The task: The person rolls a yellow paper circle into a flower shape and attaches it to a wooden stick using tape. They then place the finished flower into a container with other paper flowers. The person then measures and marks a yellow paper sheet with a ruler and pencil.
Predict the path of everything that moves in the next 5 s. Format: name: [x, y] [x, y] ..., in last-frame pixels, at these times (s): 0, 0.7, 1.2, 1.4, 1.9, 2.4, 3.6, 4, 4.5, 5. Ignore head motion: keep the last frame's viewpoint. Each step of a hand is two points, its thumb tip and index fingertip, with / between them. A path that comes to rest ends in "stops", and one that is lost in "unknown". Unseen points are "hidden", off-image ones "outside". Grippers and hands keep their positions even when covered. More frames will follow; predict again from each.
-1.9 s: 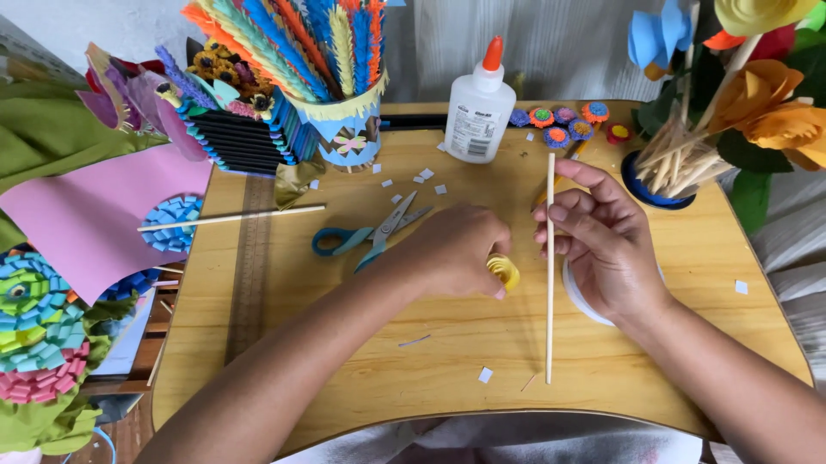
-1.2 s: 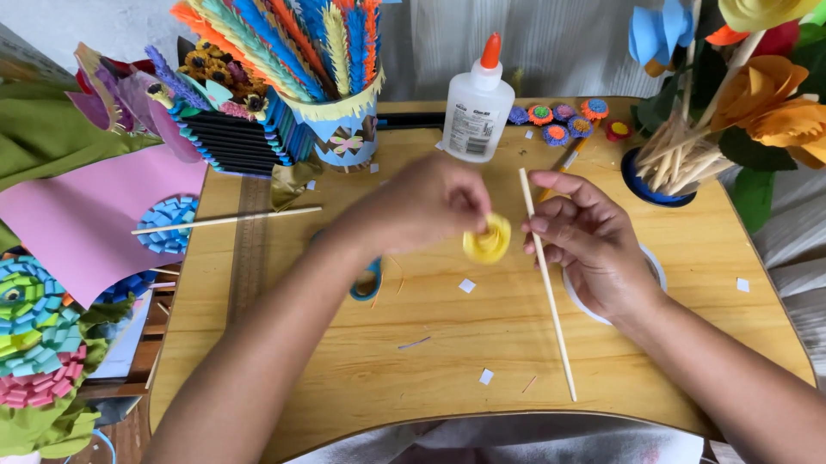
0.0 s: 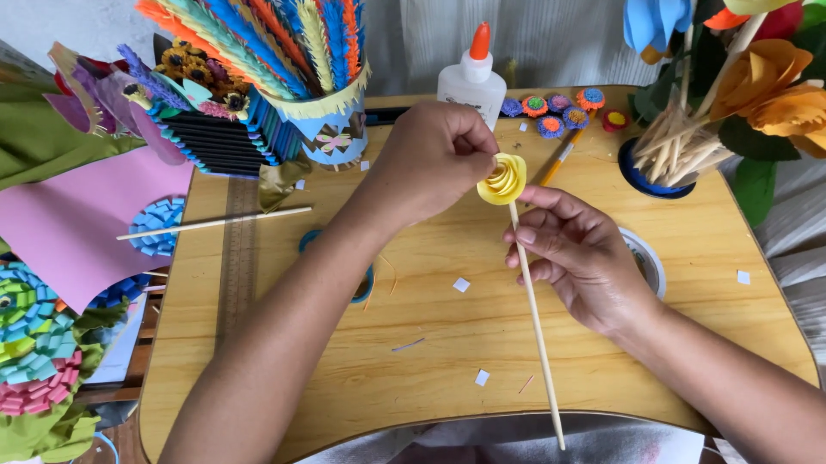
yellow paper flower: [502, 179] [542, 164] [595, 133] [595, 131] [619, 146] stops
wooden stick: [536, 316] [515, 287] [536, 235] [535, 227] [548, 237] stops
left hand: [489, 161]/[498, 159] [526, 129]/[487, 141] [515, 318]/[509, 325] [517, 313]/[501, 325] [521, 321]/[498, 329] [520, 321]/[498, 328] [518, 320]/[498, 328] [519, 321]/[489, 327] stops
right hand: [522, 235]/[514, 195] [535, 224]/[537, 204] [565, 192]/[573, 178] [620, 183]/[576, 152] [642, 140]/[591, 140] [629, 142]/[589, 144] [621, 154]/[595, 140] [619, 158]/[597, 143] [630, 151]/[602, 147] [630, 145]/[598, 143]

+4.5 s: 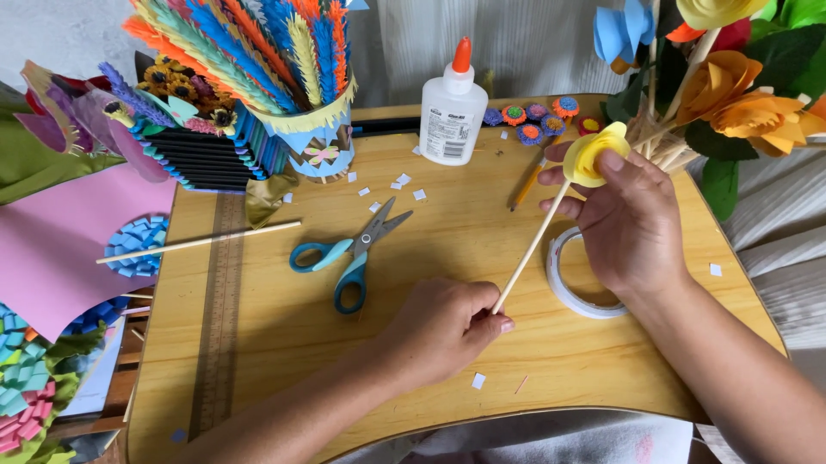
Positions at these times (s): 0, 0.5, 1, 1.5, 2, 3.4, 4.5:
yellow paper flower: [594, 156] [592, 156] [630, 149] [647, 194] [505, 72] [479, 141] [551, 126]
wooden stick: [532, 246] [531, 246] [536, 229] [533, 230] [473, 168] [481, 219] [540, 208]
left hand: [509, 323]/[486, 331] [511, 323]/[480, 332] [494, 296]/[476, 300] [475, 263]/[462, 263] [461, 232]/[458, 227] [470, 204]/[453, 129] [538, 115]/[535, 53]
right hand: [605, 159]/[580, 156] [605, 154]/[576, 152] [640, 172]/[600, 148] [649, 226]/[606, 182] [508, 230]/[508, 164] [482, 251]/[477, 236] [534, 236]/[533, 218]

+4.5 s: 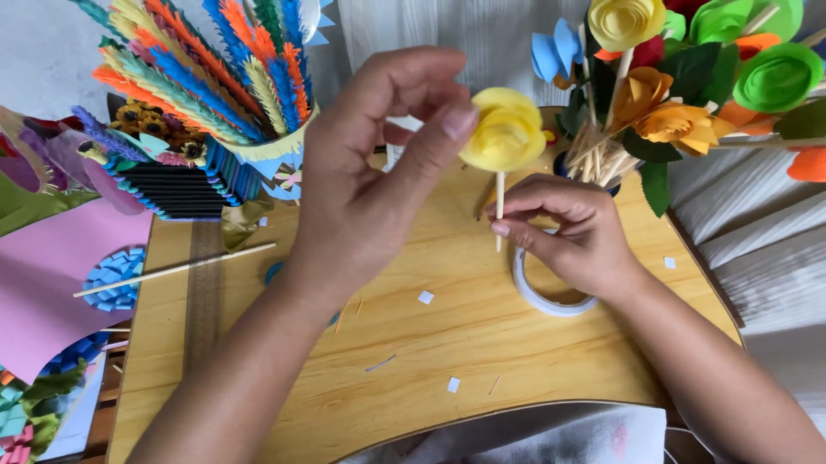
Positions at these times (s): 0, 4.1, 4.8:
yellow paper flower: [502, 130] outside outside
wooden stick: [499, 204] hidden outside
left hand: [465, 117]/[460, 67] outside [692, 61]/outside
right hand: [497, 230]/[494, 213] [796, 101]/outside outside

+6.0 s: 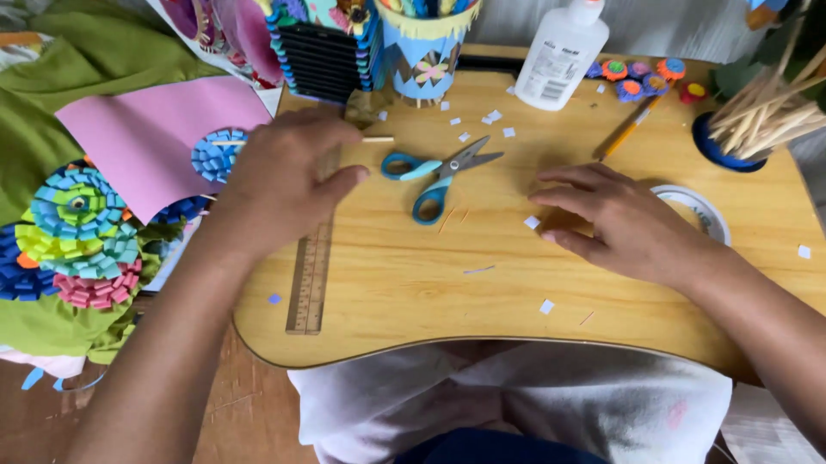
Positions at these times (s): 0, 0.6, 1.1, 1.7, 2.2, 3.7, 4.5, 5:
yellow paper sheet: hidden hidden hidden [544, 283] [571, 194] [546, 267] [554, 254] [545, 259]
wooden stick: [303, 140] [303, 140] [303, 140] [303, 140] [303, 140] [303, 140] [303, 140] [323, 134]
left hand: [363, 172]/[359, 142] [250, 197]/[248, 174] [475, 258]/[481, 215] [560, 149]/[552, 181] [528, 187]/[531, 162] [394, 108]/[399, 118] [244, 146]/[263, 137] [343, 149]/[301, 147]
right hand: [549, 236]/[533, 202] [524, 383]/[504, 361] [579, 332]/[582, 320] [608, 273]/[604, 254] [649, 169]/[670, 129] [733, 304]/[721, 231] [518, 327]/[473, 269] [495, 311]/[464, 252]

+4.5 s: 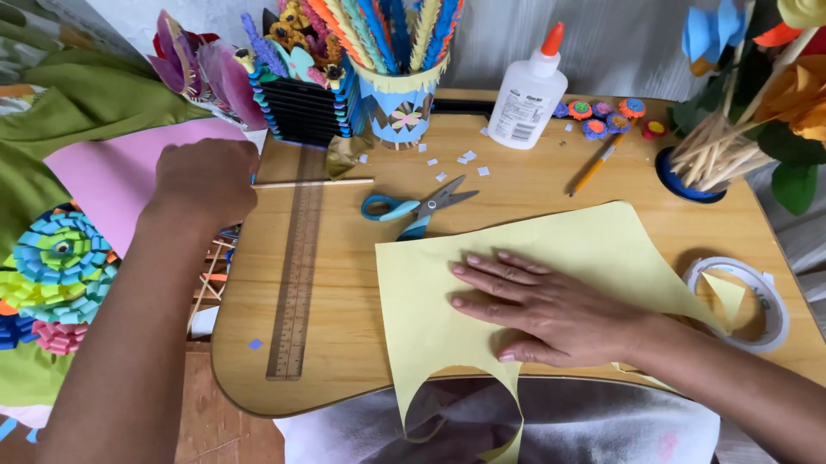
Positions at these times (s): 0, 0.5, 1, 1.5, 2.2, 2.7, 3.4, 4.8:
yellow paper sheet: [529, 286] [520, 292] [532, 302] [527, 290] [523, 283] [535, 291] [535, 287] [538, 263]
transparent ruler: [299, 258] [299, 258] [314, 169] [307, 168] [426, 224] [500, 272] [500, 272] [534, 255]
blue-handled scissors: [419, 209] [419, 209] [419, 209] [419, 209] [403, 195] [446, 190] [386, 181] [386, 181]
wooden stick: [284, 184] [305, 178] [288, 187] [294, 190] [269, 192] stops
left hand: [229, 190]/[248, 181] [325, 191]/[285, 189] [287, 220]/[295, 203] [283, 219]/[277, 199] [377, 267]/[402, 234] [414, 191]/[423, 191] [415, 271]/[395, 246] [577, 195]/[558, 192]
right hand: [498, 360]/[452, 304] [475, 344]/[443, 287] [484, 342]/[460, 301] [436, 304]/[418, 269] [451, 347]/[433, 338] [509, 426]/[446, 363] [483, 388]/[450, 322] [529, 312]/[499, 280]

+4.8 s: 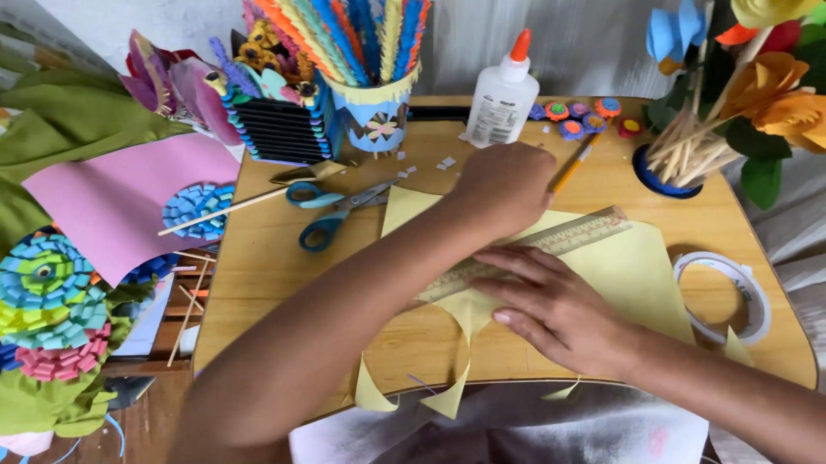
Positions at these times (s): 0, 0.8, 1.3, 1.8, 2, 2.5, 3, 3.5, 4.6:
transparent ruler: [503, 258] [479, 268] [479, 268] [479, 268] [479, 268] [470, 271] [517, 231] [524, 222] [522, 218]
orange pencil: [573, 165] [572, 191] [505, 198] [341, 169] [358, 167] [371, 298] [367, 296] [351, 258] [372, 298]
white tape roll: [720, 298] [720, 298] [720, 298] [726, 301] [748, 304] [737, 298] stops
left hand: [549, 195]/[531, 193] [482, 224]/[474, 237] [473, 296]/[469, 292] [430, 226]/[420, 227] [431, 230]/[421, 234] [376, 245]/[377, 240] [363, 242]/[369, 235] [327, 210]/[339, 201] [388, 267]/[370, 243]
right hand: [501, 315]/[472, 285] [573, 295]/[551, 254] [638, 312]/[625, 242] [708, 271]/[681, 255] [717, 271]/[692, 270] [498, 371]/[454, 296] [490, 295]/[474, 242] [496, 293]/[479, 230] [502, 288]/[492, 242]

